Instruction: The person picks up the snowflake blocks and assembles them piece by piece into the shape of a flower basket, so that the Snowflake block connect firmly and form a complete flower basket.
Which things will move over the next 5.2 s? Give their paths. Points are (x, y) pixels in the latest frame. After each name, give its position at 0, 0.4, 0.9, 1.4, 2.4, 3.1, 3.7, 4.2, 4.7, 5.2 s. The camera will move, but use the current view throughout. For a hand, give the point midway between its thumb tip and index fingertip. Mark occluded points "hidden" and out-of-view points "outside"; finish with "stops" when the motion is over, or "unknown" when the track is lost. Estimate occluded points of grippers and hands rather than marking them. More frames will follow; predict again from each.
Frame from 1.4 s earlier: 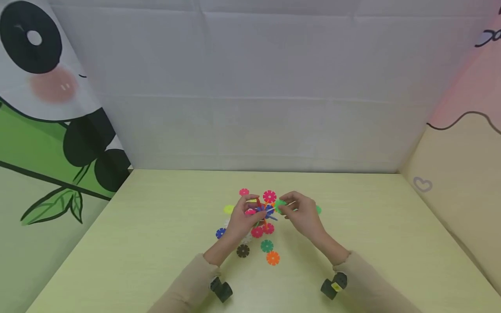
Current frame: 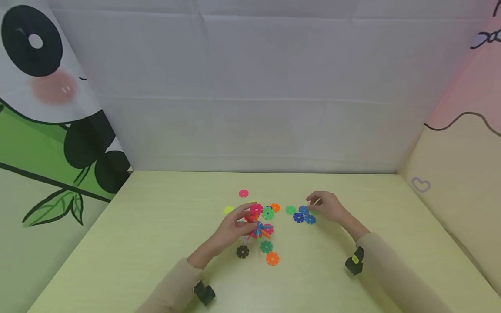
multicolored snowflake block assembly: (259, 222) (258, 221) (259, 219) (262, 214) (262, 204) (264, 210) (252, 214) (256, 206) (261, 205) (261, 205)
light green snowflake block: (268, 213) (266, 211) (268, 210) (272, 204) (266, 196) (266, 199) (253, 203) (257, 197) (261, 194) (260, 194)
light green snowflake block: (317, 209) (318, 209) (316, 208) (283, 212) (274, 201) (277, 203) (263, 207) (267, 201) (271, 197) (270, 196)
light blue snowflake block: (310, 219) (310, 219) (310, 219) (310, 219) (310, 219) (310, 217) (310, 215) (292, 204) (280, 205) (275, 203)
left hand: (250, 213) (247, 211) (250, 209) (253, 205) (257, 199) (260, 207) (247, 211) (251, 203) (257, 200) (257, 202)
right hand: (298, 204) (309, 209) (306, 207) (272, 212) (264, 202) (274, 199) (303, 215) (285, 204) (272, 204) (268, 203)

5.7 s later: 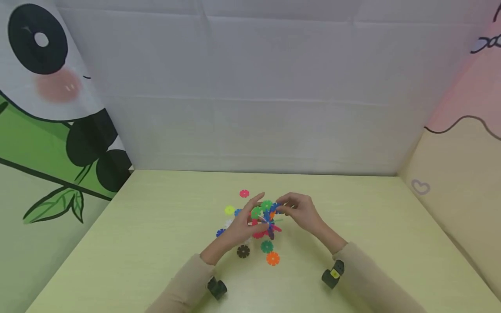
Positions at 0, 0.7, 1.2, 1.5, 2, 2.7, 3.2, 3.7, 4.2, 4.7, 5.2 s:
multicolored snowflake block assembly: (265, 220) (255, 219) (257, 215) (261, 210) (262, 210) (261, 211) (260, 211) (260, 210) (261, 217) (252, 220) (250, 218)
light green snowflake block: (257, 213) (243, 215) (244, 211) (247, 209) (249, 209) (247, 209) (247, 207) (246, 207) hidden hidden hidden
light green snowflake block: (266, 206) (252, 206) (252, 203) (254, 199) (256, 199) (255, 200) (255, 199) (254, 199) (251, 210) (238, 212) (237, 210)
light blue snowflake block: (276, 208) (264, 206) (263, 202) (266, 196) (268, 196) (268, 198) (267, 197) (266, 197) (260, 204) (248, 205) (246, 201)
dark blue snowflake block: hidden (298, 218) (298, 212) (283, 207) (282, 201) (280, 203) (275, 204) (272, 203) (271, 205) (260, 206) (259, 203)
left hand: (259, 206) (248, 212) (249, 209) (252, 204) (253, 204) (252, 204) (254, 202) (253, 200) (255, 206) (244, 208) (241, 205)
right hand: (270, 205) (290, 218) (290, 211) (277, 207) (275, 202) (273, 202) (269, 204) (268, 201) (268, 202) (291, 205) (294, 213)

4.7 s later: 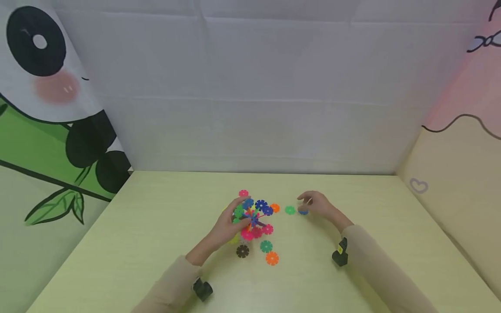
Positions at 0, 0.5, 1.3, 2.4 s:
multicolored snowflake block assembly: (252, 219) (251, 217) (257, 212) (265, 211)
light green snowflake block: (239, 211) (237, 209) (244, 205) (252, 205)
light blue snowflake block: (248, 204) (247, 201) (253, 197) (259, 196)
dark blue snowflake block: (261, 205) (259, 202) (266, 196) (270, 194)
light blue snowflake block: (303, 211) (303, 212) (278, 202) (280, 200)
left hand: (244, 207) (242, 205) (249, 200) (255, 199)
right hand: (291, 203) (294, 211) (271, 202) (273, 201)

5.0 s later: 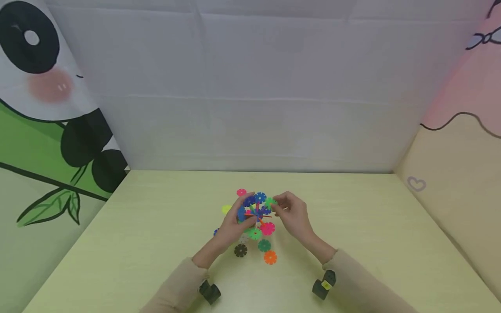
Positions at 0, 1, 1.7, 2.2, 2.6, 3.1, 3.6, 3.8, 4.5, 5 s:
multicolored snowflake block assembly: (256, 216) (254, 218) (258, 221) (259, 226) (243, 222) (242, 223) (252, 219) stops
dark blue snowflake block: (249, 202) (250, 204) (251, 208) (238, 212) (229, 214) (228, 216) (236, 213) (238, 214) (238, 213) hidden
light blue snowflake block: (261, 197) (261, 200) (261, 202) (251, 210) (235, 207) (233, 208) (242, 204) (245, 204) (245, 204) hidden
light green snowflake block: (270, 203) (269, 206) (271, 207) (262, 208) (246, 204) (245, 205) (254, 201) stops
left hand: (248, 204) (249, 206) (248, 204) (247, 211) (232, 209) (231, 210) (239, 206) (242, 207) stops

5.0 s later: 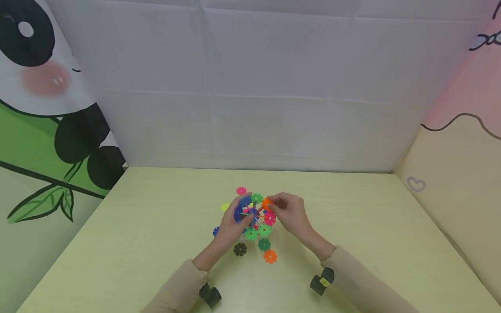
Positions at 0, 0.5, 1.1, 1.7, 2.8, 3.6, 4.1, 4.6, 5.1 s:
multicolored snowflake block assembly: (254, 216) (259, 213) (262, 216) (271, 203) (266, 215) (262, 219) (263, 218) (243, 219) (235, 223)
light green snowflake block: (257, 198) (262, 194) (268, 199) hidden hidden hidden hidden hidden hidden
orange snowflake block: (266, 203) (273, 200) (278, 207) (284, 195) (277, 206) (275, 213) (276, 218) (258, 228) (248, 231)
left hand: (246, 204) (246, 203) (248, 204) (256, 191) (253, 208) (257, 210) (257, 209) (238, 210) (231, 212)
right hand: (260, 204) (265, 200) (261, 213) (269, 199) (264, 205) (263, 212) stops

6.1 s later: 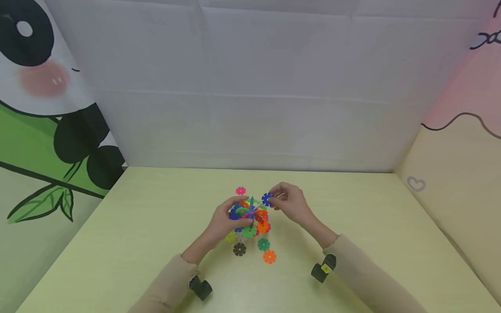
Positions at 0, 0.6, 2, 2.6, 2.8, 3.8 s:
multicolored snowflake block assembly: (250, 217) (248, 214) (250, 212) (253, 213) (253, 213) (234, 210)
dark blue snowflake block: (267, 199) (271, 191) (263, 200) (266, 199) (265, 200) (245, 197)
left hand: (243, 207) (243, 204) (249, 203) (243, 203) (243, 203) (225, 201)
right hand: (262, 197) (265, 189) (258, 198) (261, 199) (260, 199) (259, 224)

